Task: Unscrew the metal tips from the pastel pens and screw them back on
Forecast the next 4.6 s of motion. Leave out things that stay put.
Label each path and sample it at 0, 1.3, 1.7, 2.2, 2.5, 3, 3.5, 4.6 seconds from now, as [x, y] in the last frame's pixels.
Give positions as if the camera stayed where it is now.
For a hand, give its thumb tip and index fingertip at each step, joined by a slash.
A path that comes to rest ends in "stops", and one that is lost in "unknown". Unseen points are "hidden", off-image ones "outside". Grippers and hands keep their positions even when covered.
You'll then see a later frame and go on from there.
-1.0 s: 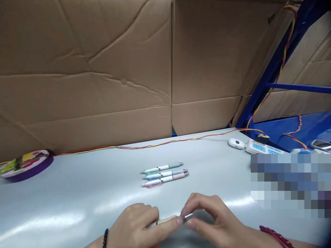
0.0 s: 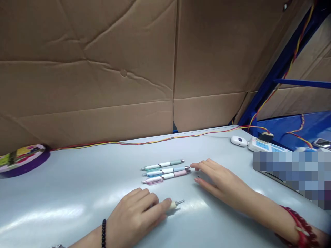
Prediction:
pastel yellow pen: [170, 206] [157, 185] stops
pastel pink pen: [167, 177] [170, 234] [163, 221] [161, 227] [161, 228] [167, 235] [168, 227] [162, 210]
metal pen tip: [188, 172] [187, 228] [183, 209] [184, 217] [186, 219] [187, 227] [186, 218] [206, 175]
left hand: [166, 212]/[170, 205] [176, 238]/[173, 229] [169, 219]/[175, 221] [168, 230]/[172, 233] [168, 232]/[171, 233] [173, 238]/[174, 237] [169, 227]/[169, 234] [160, 210]/[167, 207]
right hand: [198, 179]/[190, 170] [185, 227]/[190, 231] [181, 217]/[185, 217] [182, 230]/[186, 222] [185, 234]/[183, 219] [190, 233]/[187, 231] [187, 223]/[186, 221] [204, 171]/[219, 183]

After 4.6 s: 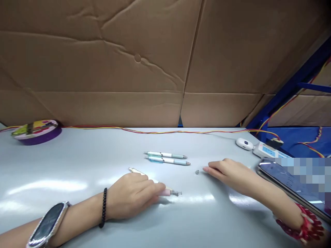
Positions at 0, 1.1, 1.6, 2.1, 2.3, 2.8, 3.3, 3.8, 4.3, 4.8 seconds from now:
pastel pink pen: [160, 192] [160, 186] [159, 173] stops
pastel blue pen: [168, 161] [168, 159] [170, 193] [164, 203] [162, 212] [157, 205] [158, 205] [158, 203] [158, 200] [156, 203]
metal pen tip: [188, 163] [187, 164] hidden hidden hidden [187, 199] [189, 199] [188, 198] [192, 193] [183, 205]
left hand: [158, 192]/[164, 191] [155, 191]/[161, 196] [154, 217]/[152, 217] [159, 231]/[145, 227] [168, 217]/[159, 212] [164, 209]/[156, 209] [162, 208]/[157, 209] [164, 207]/[157, 208] [158, 202]/[172, 195] [158, 204]/[176, 205]
right hand: [204, 165]/[218, 179] [186, 163]/[185, 164] [208, 178]/[218, 200] [188, 187]/[206, 204] [182, 205]/[196, 216] [186, 197]/[191, 207] [189, 205]/[187, 198] [189, 206]/[184, 197] [194, 196]/[190, 195] [184, 209]/[180, 203]

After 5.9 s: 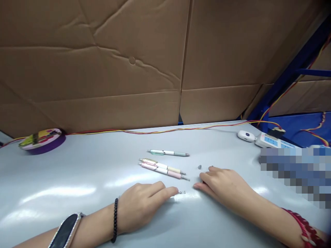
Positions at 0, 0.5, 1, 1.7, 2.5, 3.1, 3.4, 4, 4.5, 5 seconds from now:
pastel blue pen: [163, 194] [167, 195] [166, 195] [159, 181] stops
pastel green pen: [169, 153] [169, 153] [169, 153] [173, 151] [161, 207] [165, 208] [165, 206] [163, 205] [157, 209] [154, 205]
metal pen tip: [188, 155] [188, 155] [188, 155] [194, 149] [192, 204] [189, 201] [189, 196] [188, 197] [199, 183] [202, 161]
left hand: [160, 194]/[176, 193] [163, 194]/[176, 193] [165, 198]/[174, 196] [161, 186]/[173, 186] [178, 212]/[165, 221] [177, 207]/[174, 216] [174, 204]/[176, 207] [173, 206]/[184, 199] [169, 213]/[182, 205] [157, 215]/[171, 205]
right hand: [197, 181]/[208, 185] [188, 196]/[183, 197] [183, 199]/[180, 190] [191, 150]/[191, 152] [191, 230]/[195, 207] [188, 198]/[198, 202] [183, 209]/[191, 197] [189, 197]/[191, 200] [198, 185]/[204, 188] [205, 160]/[201, 163]

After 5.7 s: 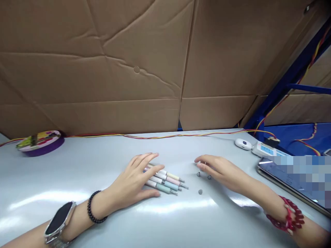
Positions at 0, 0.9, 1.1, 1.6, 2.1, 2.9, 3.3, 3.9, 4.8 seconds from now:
pastel green pen: [153, 185] [157, 184] [156, 187] [159, 198] [162, 195] [164, 200] [166, 205] stops
metal pen tip: [209, 177] [209, 177] [209, 177] [208, 178] [204, 182] [191, 193] [194, 199] [192, 201] [192, 204]
left hand: [158, 190]/[164, 170] [159, 186]/[159, 169] [156, 184]/[158, 172] [159, 200]/[156, 199] [163, 195]/[154, 203] [166, 198]/[154, 207] [169, 203]/[155, 210] [168, 203]/[156, 211] [168, 207]/[156, 213]
right hand: [199, 163]/[195, 166] [206, 164]/[204, 166] [209, 163]/[207, 167] [212, 176]/[213, 182] [204, 183]/[201, 182] [194, 194]/[188, 195] [193, 209]/[185, 190] [194, 201]/[195, 204] [188, 211]/[195, 207]

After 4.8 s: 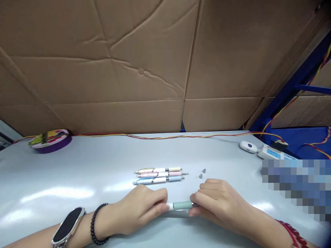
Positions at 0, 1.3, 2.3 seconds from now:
pastel green pen: [168, 207] [168, 211] [165, 217]
metal pen tip: [194, 205] [199, 199] hidden
left hand: [170, 206]/[159, 212] outside/[149, 233] outside/[138, 242]
right hand: [190, 212]/[197, 208] [184, 199]/[184, 204] [188, 199]/[207, 215]

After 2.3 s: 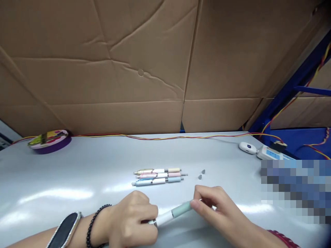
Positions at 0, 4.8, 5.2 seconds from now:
pastel green pen: [164, 218] [230, 174] [213, 174]
metal pen tip: hidden [234, 134] [197, 152]
left hand: outside/[136, 242] outside [171, 230]/[165, 239]
right hand: [188, 199]/[206, 216] [226, 160]/[227, 179] [205, 167]/[212, 174]

